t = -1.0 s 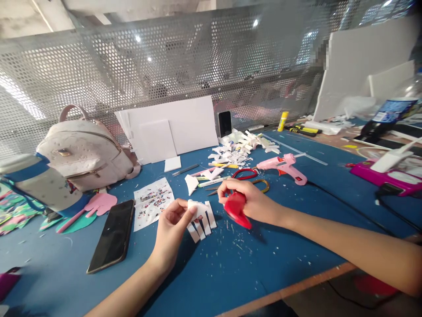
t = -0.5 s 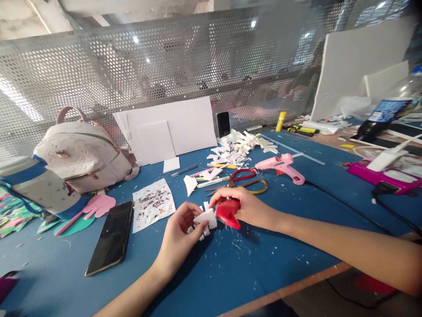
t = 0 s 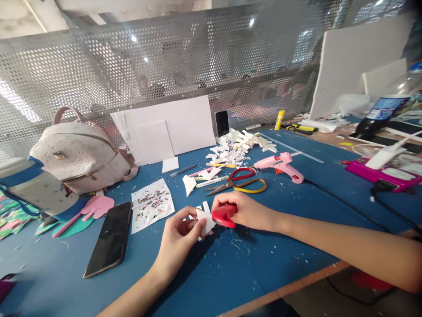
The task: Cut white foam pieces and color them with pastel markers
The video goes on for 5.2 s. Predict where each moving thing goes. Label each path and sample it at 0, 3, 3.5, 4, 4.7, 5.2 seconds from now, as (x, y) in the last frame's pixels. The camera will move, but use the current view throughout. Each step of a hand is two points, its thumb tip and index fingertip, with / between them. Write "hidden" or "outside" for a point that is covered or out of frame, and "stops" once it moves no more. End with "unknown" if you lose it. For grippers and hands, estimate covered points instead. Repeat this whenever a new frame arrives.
red utility knife: (224, 214) hidden hidden hidden (267, 210) (284, 209)
triangular white foam piece: (205, 222) (232, 249) (233, 250) (234, 250) (208, 208) (203, 208)
left hand: (207, 217)/(204, 220) (241, 277)/(233, 255) (240, 284)/(233, 255) (235, 259)/(232, 234) (207, 216)/(202, 194) (209, 208)/(205, 208)

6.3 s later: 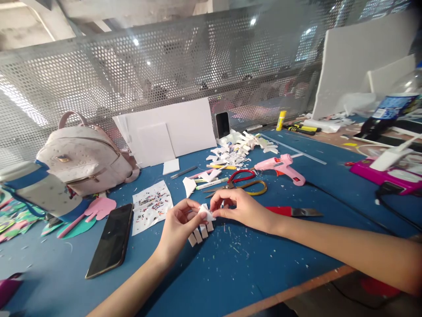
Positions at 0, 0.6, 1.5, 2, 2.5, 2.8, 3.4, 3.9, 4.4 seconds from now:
triangular white foam piece: (206, 213) (205, 211) (205, 213) (205, 214) (204, 212) (204, 212) (207, 216) (194, 207) (205, 215)
left hand: (208, 211)/(201, 211) (205, 210)/(200, 211) (205, 210)/(202, 213) (205, 211)/(203, 213) (204, 209)/(201, 212) (205, 210)/(202, 212) (208, 213)/(203, 211) (202, 207)/(197, 206) (207, 216)/(211, 217)
right hand: (210, 214)/(212, 213) (211, 215)/(214, 212) (211, 215)/(214, 214) (212, 214)/(215, 217) (216, 214)/(218, 214) (213, 214)/(216, 215) (221, 198)/(222, 203) (219, 200)/(216, 204) (213, 211)/(215, 211)

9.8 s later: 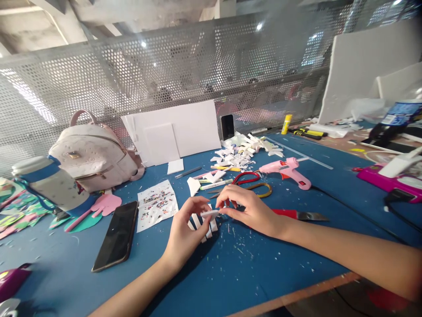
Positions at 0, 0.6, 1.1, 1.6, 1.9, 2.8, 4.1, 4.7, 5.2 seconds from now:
triangular white foam piece: (211, 213) (211, 212) (213, 217) (214, 218) (216, 219) (219, 221) (222, 227) (217, 222) (212, 219)
left hand: (210, 215)/(208, 203) (209, 215)/(206, 203) (210, 220)/(210, 207) (209, 220)/(209, 205) (211, 221)/(210, 206) (215, 223)/(208, 206) (221, 226)/(212, 204) (218, 218)/(211, 205) (214, 216)/(216, 211)
right hand: (220, 208)/(219, 209) (217, 208)/(221, 212) (217, 213)/(220, 214) (219, 207)/(222, 213) (216, 213)/(219, 216) (223, 213)/(225, 219) (219, 218)/(222, 223) (224, 206)/(226, 213) (222, 207)/(223, 208)

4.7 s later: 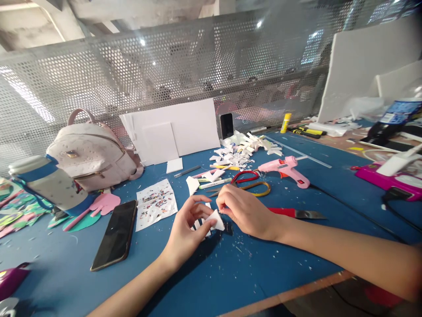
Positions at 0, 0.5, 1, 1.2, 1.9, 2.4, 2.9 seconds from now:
triangular white foam piece: (216, 221) (210, 218) (211, 219) (212, 220) (204, 208) (209, 212) (229, 241)
left hand: (217, 217)/(210, 204) (213, 214)/(215, 210) (214, 215)/(211, 213) (214, 217)/(213, 215) (206, 207)/(203, 200) (212, 210)/(206, 207) (230, 243)/(237, 228)
right hand: (223, 205)/(225, 212) (220, 205)/(222, 207) (220, 209)/(219, 210) (222, 210)/(221, 212) (220, 201)/(218, 200) (217, 212)/(217, 210) (274, 219)/(270, 205)

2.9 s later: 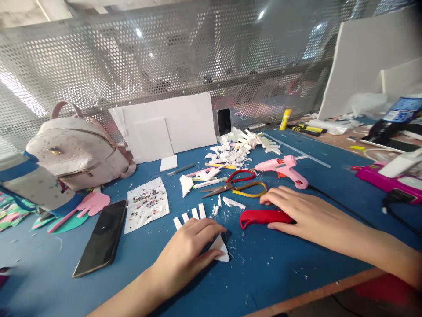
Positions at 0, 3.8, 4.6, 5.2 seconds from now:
red utility knife: (277, 217) hidden (264, 263) (283, 268)
white foam strip: (202, 211) (202, 211) (210, 219) (199, 224)
white foam strip: (195, 215) (195, 215) (195, 215) (194, 231)
white foam strip: (186, 218) (186, 218) (186, 218) (188, 235)
white foam strip: (177, 224) (177, 224) (177, 224) (181, 239)
left hand: (221, 249)/(230, 233) (218, 180)/(222, 182) (210, 207)/(217, 214) (208, 214)/(212, 207)

